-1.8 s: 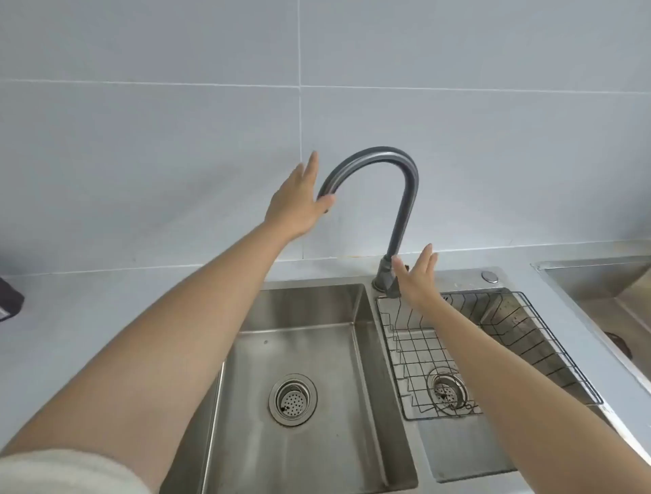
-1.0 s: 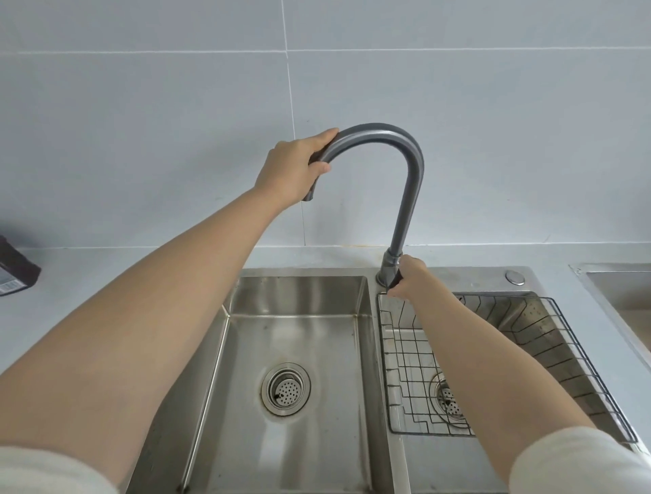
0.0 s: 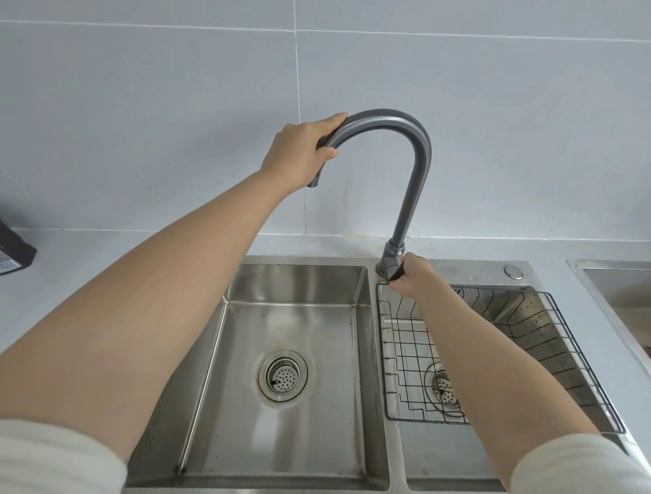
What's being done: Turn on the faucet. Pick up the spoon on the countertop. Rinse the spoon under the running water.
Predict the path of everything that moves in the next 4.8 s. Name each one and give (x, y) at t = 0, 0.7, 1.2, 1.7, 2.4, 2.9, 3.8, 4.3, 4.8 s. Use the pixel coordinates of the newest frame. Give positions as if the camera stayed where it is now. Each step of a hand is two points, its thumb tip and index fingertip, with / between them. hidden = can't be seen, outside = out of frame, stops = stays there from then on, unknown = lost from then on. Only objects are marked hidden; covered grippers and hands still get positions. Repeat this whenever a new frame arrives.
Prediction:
twisted steel bar spoon with fork end: hidden hidden (107, 370) (107, 370) (107, 370) (103, 382) (134, 350) (229, 308) (248, 267)
left hand: (331, 148)/(342, 111) (330, 147)/(332, 102) (248, 256)/(230, 214) (109, 351)/(76, 315) (83, 386)/(75, 377) (88, 383)/(93, 388) (121, 347)/(129, 344) (209, 309)/(216, 318) (223, 290)/(225, 287)
right hand: (400, 268)/(397, 266) (403, 247)/(408, 257) (318, 256)/(343, 221) (196, 309)/(214, 260) (110, 347)/(103, 323) (157, 361)/(138, 359) (199, 345)/(175, 341) (276, 315)/(262, 305) (335, 238)/(326, 239)

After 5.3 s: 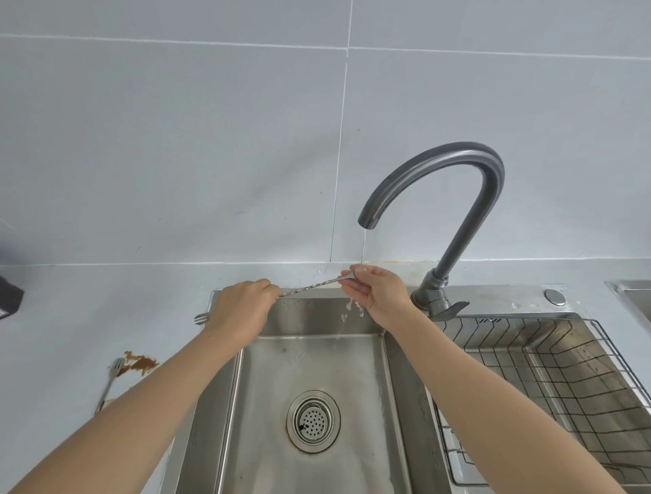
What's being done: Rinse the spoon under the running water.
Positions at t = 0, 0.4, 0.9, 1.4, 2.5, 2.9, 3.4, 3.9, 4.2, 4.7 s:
twisted steel bar spoon with fork end: (281, 295) (278, 288) (302, 277) (311, 275) (331, 278) (311, 276) (291, 277) (271, 272) (275, 274) (282, 274)
left hand: (240, 337)/(259, 323) (234, 321)/(255, 309) (255, 301)/(280, 294) (280, 272)/(296, 273) (301, 274)/(312, 275) (282, 271)/(294, 273) (258, 279)/(270, 282) (221, 302)/(242, 290) (225, 299)/(244, 290) (236, 303)/(255, 291)
right hand: (353, 270)/(350, 270) (357, 260)/(343, 267) (365, 260)/(347, 267) (349, 263)/(346, 267) (344, 273)/(360, 271) (344, 268)/(350, 271) (349, 271)/(362, 267) (343, 262)/(352, 268) (344, 262)/(353, 261) (360, 264)/(365, 264)

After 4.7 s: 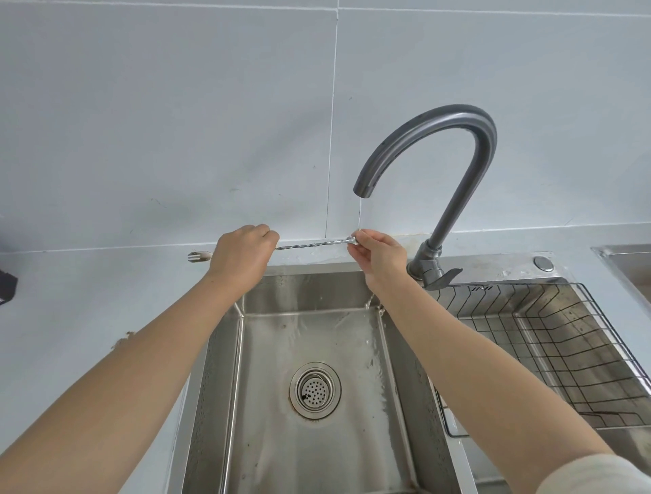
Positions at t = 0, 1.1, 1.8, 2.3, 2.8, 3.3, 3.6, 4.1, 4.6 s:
twisted steel bar spoon with fork end: (279, 247) (296, 231) (332, 221) (344, 216) (365, 217) (359, 226) (366, 227) (360, 234) (346, 251)
left hand: (235, 279)/(253, 265) (253, 254)/(276, 242) (359, 244)/(358, 247) (354, 251)/(360, 258) (350, 244)/(364, 258) (355, 266)/(351, 267) (358, 261)/(362, 267) (352, 278)/(351, 278) (333, 282)/(340, 290)
right hand: (356, 236)/(360, 235) (345, 253)/(344, 261) (360, 253)/(357, 260) (355, 267)/(358, 268) (351, 235)/(352, 247) (349, 248)/(353, 233) (358, 235)/(360, 236) (355, 235)/(348, 238) (344, 235)/(347, 232)

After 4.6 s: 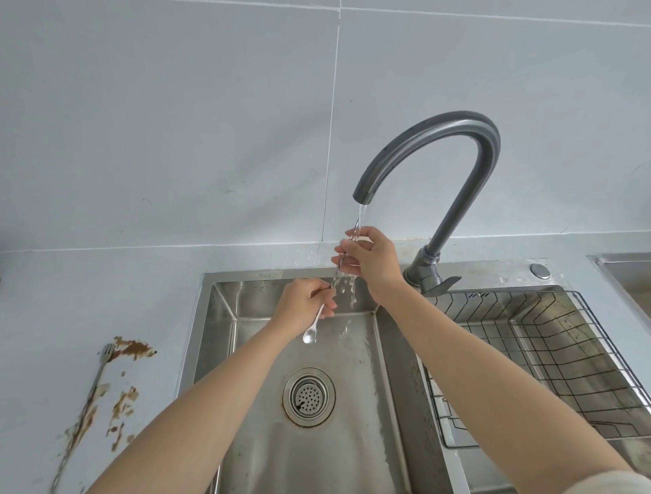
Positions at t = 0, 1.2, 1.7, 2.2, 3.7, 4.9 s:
twisted steel bar spoon with fork end: (344, 257) (321, 294) (300, 309) (300, 307) (306, 290) (353, 238)
left hand: (330, 289)/(337, 297) (300, 316)/(309, 332) (279, 328)/(285, 347) (279, 330)/(284, 342) (294, 302)/(286, 310) (331, 254)/(329, 266)
right hand: (342, 241)/(345, 238) (350, 234)/(342, 244) (346, 235)/(340, 247) (348, 232)/(348, 243) (354, 231)/(339, 248) (343, 237)/(344, 233)

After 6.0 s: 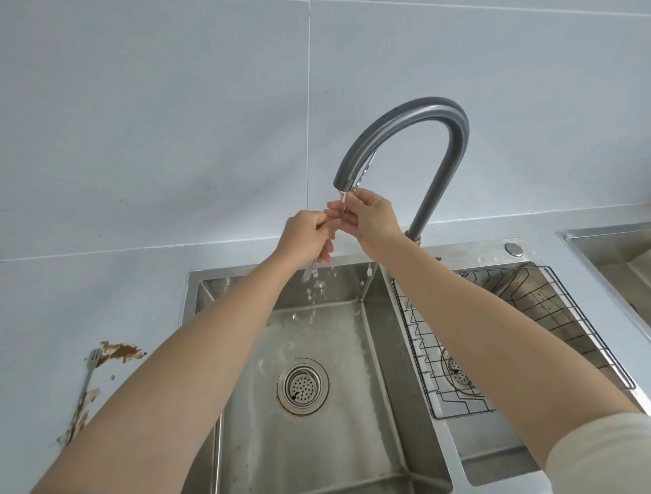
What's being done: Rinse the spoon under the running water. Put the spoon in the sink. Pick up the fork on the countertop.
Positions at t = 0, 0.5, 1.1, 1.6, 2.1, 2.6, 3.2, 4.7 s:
twisted steel bar spoon with fork end: (344, 207) (333, 235) (317, 278) (311, 286) (323, 306) (355, 385) (369, 403) hidden
twisted steel bar fork with spoon end: (74, 423) (74, 423) (74, 423) (74, 423) (74, 423) (74, 423) hidden (45, 464)
left hand: (337, 220)/(334, 239) (325, 266)/(322, 269) (314, 311)/(305, 315) (307, 317)/(296, 324) (322, 340)/(316, 349) (358, 401)/(356, 421) (365, 415)/(366, 416) (25, 478)/(31, 482)
right hand: (346, 195)/(339, 200) (323, 236)/(325, 225) (329, 225)/(325, 233) (331, 213)/(326, 215) (319, 308)/(316, 288) (355, 379)/(356, 372) (374, 393)/(373, 392) (93, 389)/(85, 391)

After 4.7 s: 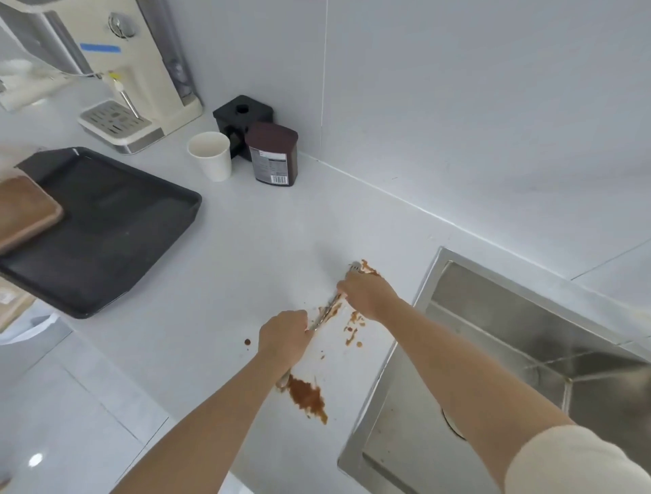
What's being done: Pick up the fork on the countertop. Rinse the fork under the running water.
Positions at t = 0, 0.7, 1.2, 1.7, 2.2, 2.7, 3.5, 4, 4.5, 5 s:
twisted steel bar fork with spoon end: (318, 321) (327, 315) (426, 335) (547, 329) (588, 303) (587, 289) (620, 299) (631, 300) (636, 300) outside
left hand: (306, 320)/(301, 324) (316, 318)/(313, 324) (413, 328)/(416, 332) (508, 310)/(510, 325) (550, 287)/(552, 298) (530, 272)/(541, 285) (580, 281)/(582, 292) (598, 283)/(593, 293) (602, 285)/(593, 293) (620, 290)/(596, 294)
right hand: (356, 291)/(343, 288) (361, 277)/(344, 277) (493, 322)/(465, 306) outside outside outside outside outside outside outside

